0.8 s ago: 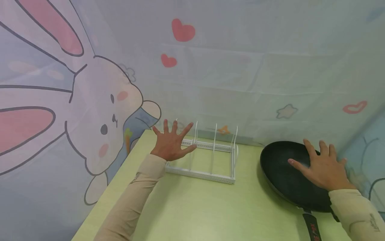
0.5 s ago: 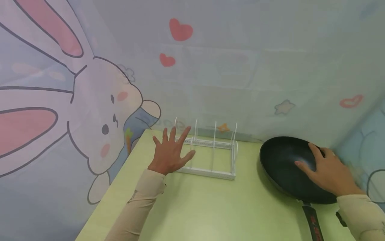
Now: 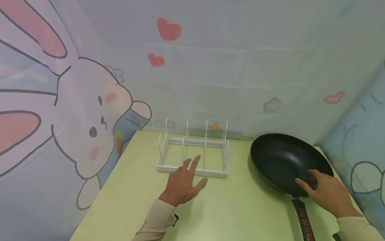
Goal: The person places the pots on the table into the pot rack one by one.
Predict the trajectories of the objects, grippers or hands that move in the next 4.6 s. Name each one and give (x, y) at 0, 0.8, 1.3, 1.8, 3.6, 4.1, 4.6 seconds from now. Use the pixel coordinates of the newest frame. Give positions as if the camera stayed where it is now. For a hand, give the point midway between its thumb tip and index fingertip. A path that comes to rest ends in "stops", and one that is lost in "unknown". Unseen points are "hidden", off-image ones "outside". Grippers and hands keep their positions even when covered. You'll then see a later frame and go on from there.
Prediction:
black wok with handle: (292, 165) (292, 165) (292, 165) (292, 165) (292, 166) (298, 153) (306, 134)
left hand: (201, 164) (244, 188) (272, 210) (287, 227) unknown
right hand: (293, 173) (295, 198) (290, 199) (288, 202) (271, 194) (271, 185) (271, 176)

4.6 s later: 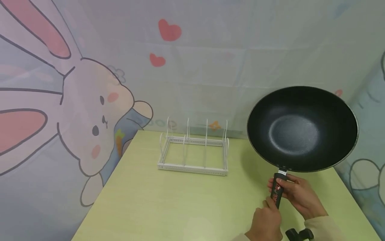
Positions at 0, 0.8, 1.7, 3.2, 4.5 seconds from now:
black wok with handle: (302, 130) (300, 93) (233, 102) (212, 126) (215, 132)
left hand: (266, 205) (252, 189) (214, 188) (203, 199) (200, 201)
right hand: (270, 173) (255, 159) (212, 161) (201, 173) (202, 176)

